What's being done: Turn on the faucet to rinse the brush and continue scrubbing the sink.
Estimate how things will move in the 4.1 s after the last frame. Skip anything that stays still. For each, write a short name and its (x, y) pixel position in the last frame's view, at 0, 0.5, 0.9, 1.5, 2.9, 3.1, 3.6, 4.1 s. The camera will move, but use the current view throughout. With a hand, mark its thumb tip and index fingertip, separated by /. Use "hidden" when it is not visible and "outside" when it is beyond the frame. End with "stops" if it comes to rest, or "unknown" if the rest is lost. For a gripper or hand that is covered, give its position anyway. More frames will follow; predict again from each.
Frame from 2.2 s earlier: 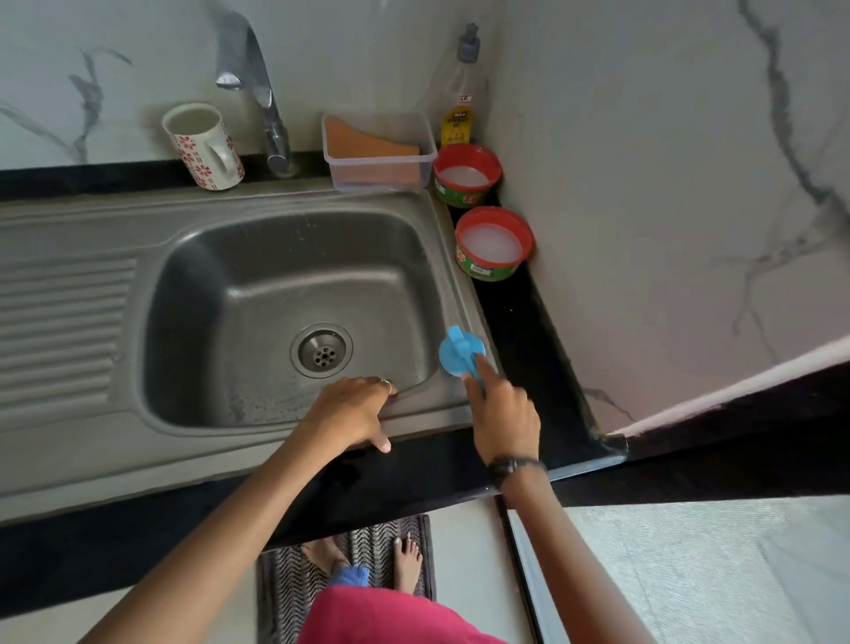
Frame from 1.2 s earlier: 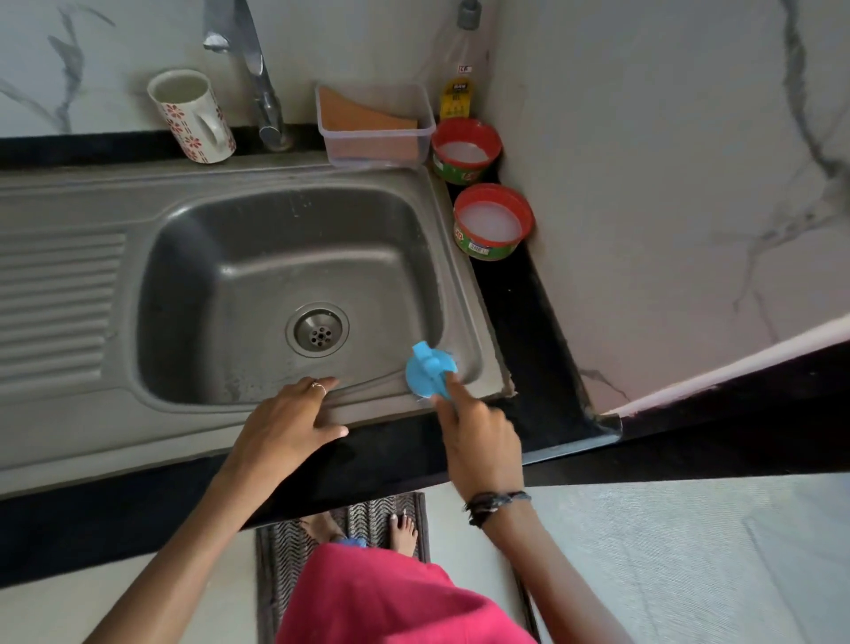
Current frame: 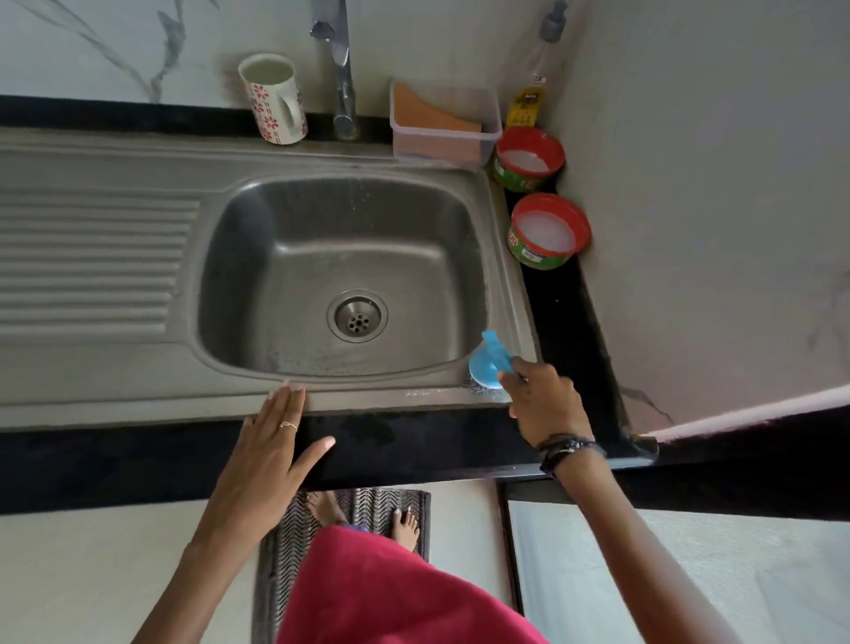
blue round scrub brush with handle: (491, 363) (480, 355) (316, 353) (309, 362) (247, 355) (225, 348) (199, 332) (157, 371)
left hand: (328, 435)/(294, 378) (301, 453)/(269, 388) (277, 434)/(241, 382) (225, 426)/(208, 379) (138, 390)/(140, 377) (137, 392)/(142, 362) (134, 388)/(120, 328) (137, 388)/(123, 320)
right hand: (501, 370)/(502, 356) (485, 358)/(488, 347) (333, 359)/(336, 352) (311, 373)/(326, 350) (247, 356)/(263, 347) (236, 350)/(250, 338) (208, 332)/(219, 327) (168, 370)/(182, 349)

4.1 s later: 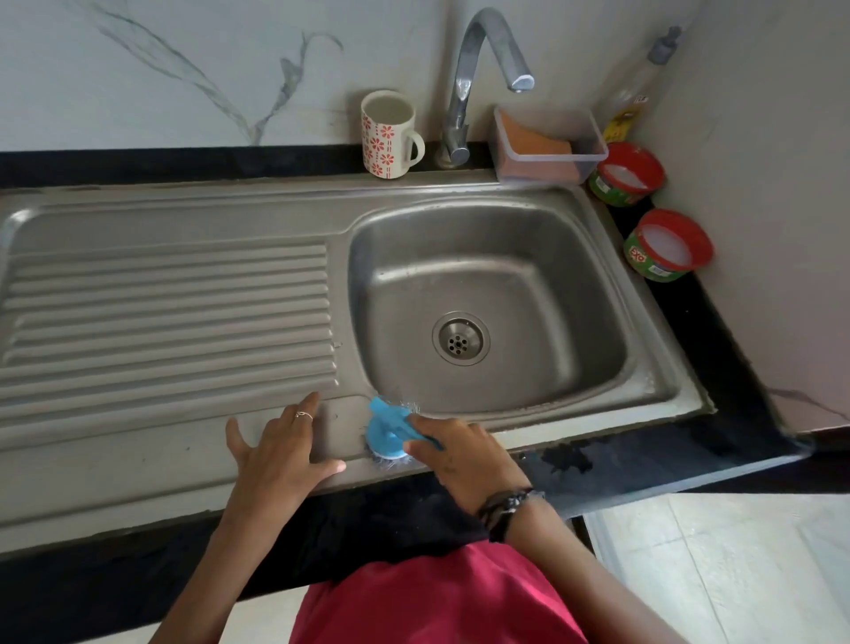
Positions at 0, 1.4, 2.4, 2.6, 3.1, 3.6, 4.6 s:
blue round scrub brush with handle: (392, 432) (685, 140) (681, 127) (634, 155) (400, 384) (334, 444) (241, 473)
left hand: (345, 448)/(311, 380) (640, 195)/(626, 170) (570, 248)/(553, 222) (512, 293)/(496, 266) (324, 444)/(283, 396) (230, 503)/(178, 433) (191, 520)/(121, 465)
right hand: (411, 431)/(400, 406) (700, 141)/(682, 145) (698, 135)/(689, 120) (651, 167)/(649, 148) (426, 379)/(405, 368) (356, 447)/(336, 433) (262, 468)/(255, 444)

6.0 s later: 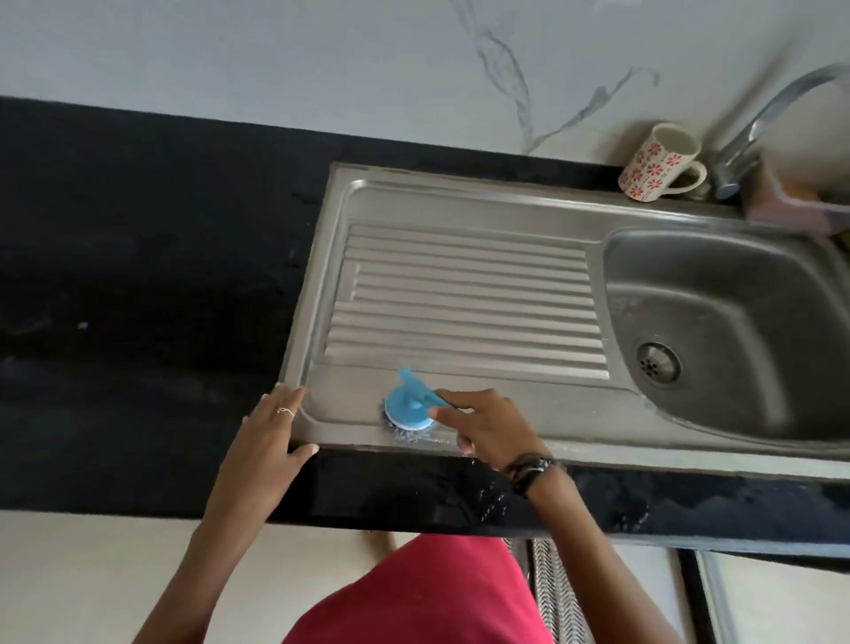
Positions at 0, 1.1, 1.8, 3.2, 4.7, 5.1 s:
blue round scrub brush with handle: (412, 402) (349, 408) (297, 377) (334, 237) (347, 209) (357, 177)
left hand: (317, 441)/(300, 379) (299, 437)/(248, 346) (298, 443)/(234, 365) (350, 336)/(288, 262) (328, 253)/(305, 222) (332, 250)/(313, 215)
right hand: (435, 403)/(424, 388) (369, 411)/(362, 388) (307, 383)/(303, 363) (343, 238)/(351, 236) (351, 218)/(360, 213) (361, 180)/(370, 177)

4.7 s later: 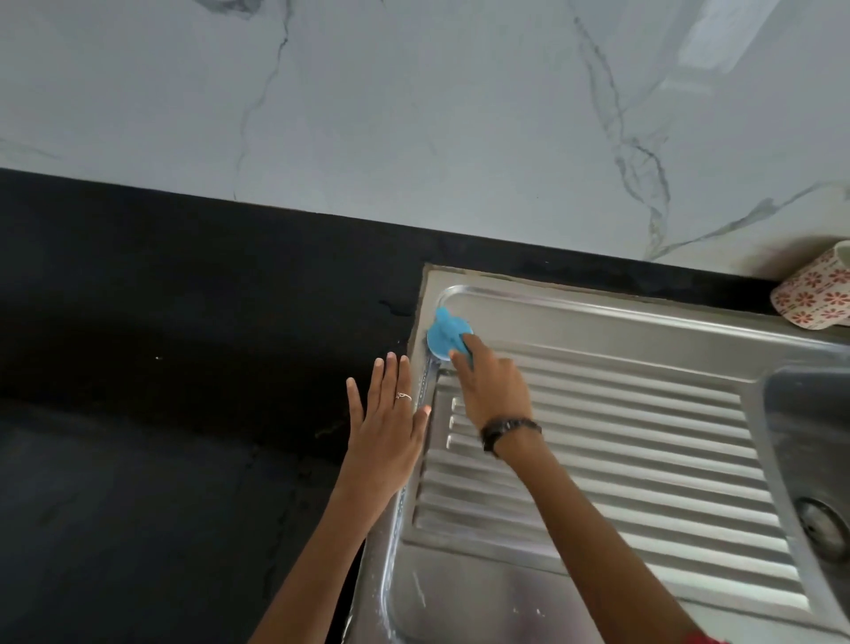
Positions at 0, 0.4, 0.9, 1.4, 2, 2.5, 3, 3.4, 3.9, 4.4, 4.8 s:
blue round scrub brush with handle: (449, 335) (460, 292) (535, 298) (474, 286) (537, 294) (791, 335) (809, 342) outside outside outside outside
left hand: (428, 396)/(402, 353) (430, 388)/(409, 342) (466, 387)/(443, 337) (479, 391)/(462, 332) (526, 395)/(507, 328) (659, 394)/(641, 328) (753, 407)/(732, 341) outside outside outside outside
right hand: (455, 349)/(461, 336) (466, 299)/(472, 290) (541, 306)/(545, 294) (484, 305)/(488, 286) (544, 304)/(546, 295) (801, 349)/(804, 338) (830, 353)/(819, 336) outside outside outside outside

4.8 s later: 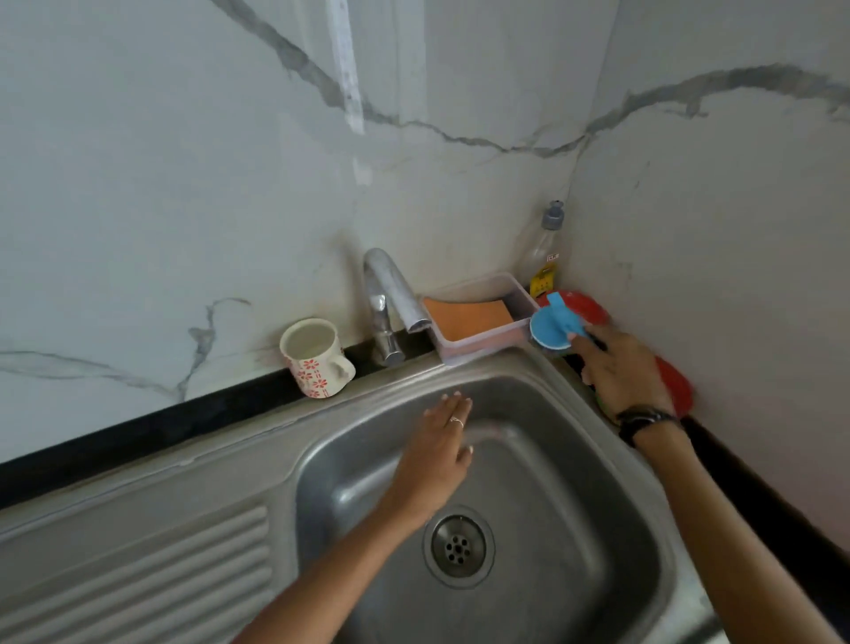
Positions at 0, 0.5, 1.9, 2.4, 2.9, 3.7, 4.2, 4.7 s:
blue round scrub brush with handle: (558, 325) (251, 461) outside (98, 550) (253, 513) (183, 547) (136, 571) outside
left hand: (470, 438)/(468, 386) (204, 606)/(204, 537) outside unknown
right hand: (571, 334)/(568, 341) (263, 459)/(273, 482) outside unknown

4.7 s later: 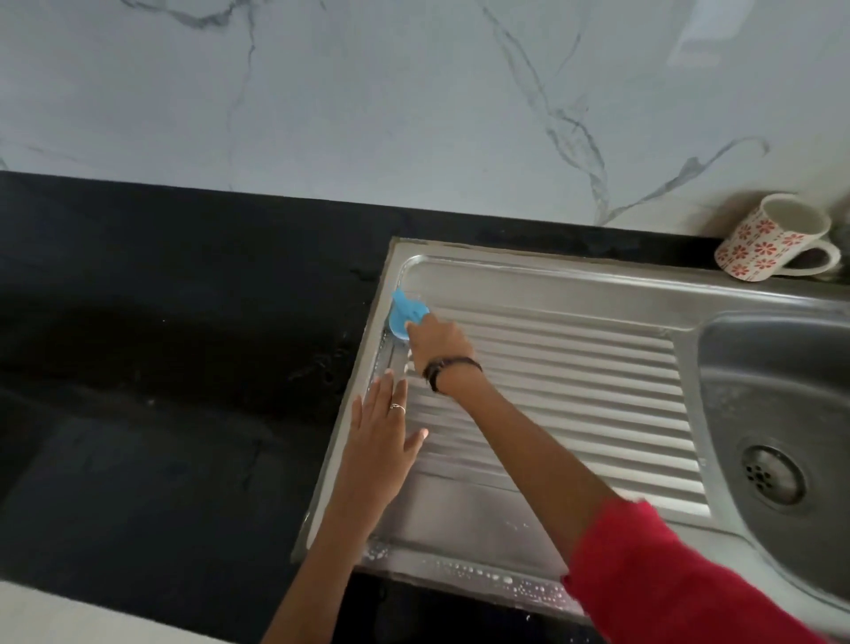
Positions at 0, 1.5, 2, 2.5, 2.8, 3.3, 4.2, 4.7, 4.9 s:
blue round scrub brush with handle: (408, 316) (683, 347) (697, 338) (727, 384) (735, 417) (717, 381) (532, 397) (464, 415) (432, 337)
left hand: (426, 418)/(398, 362) (648, 484)/(610, 411) (710, 500)/(647, 417) (688, 495)/(669, 426) (681, 504)/(665, 435) (618, 495)/(595, 425) (459, 468)/(435, 401) (392, 461)/(374, 396) (375, 462)/(361, 396)
right hand: (416, 326)/(422, 328) (701, 374)/(693, 360) (712, 343)/(709, 357) (742, 396)/(736, 410) (748, 440)/(744, 449) (720, 396)/(723, 404) (533, 412)/(546, 423) (464, 428)/(482, 440) (438, 346)/(449, 360)

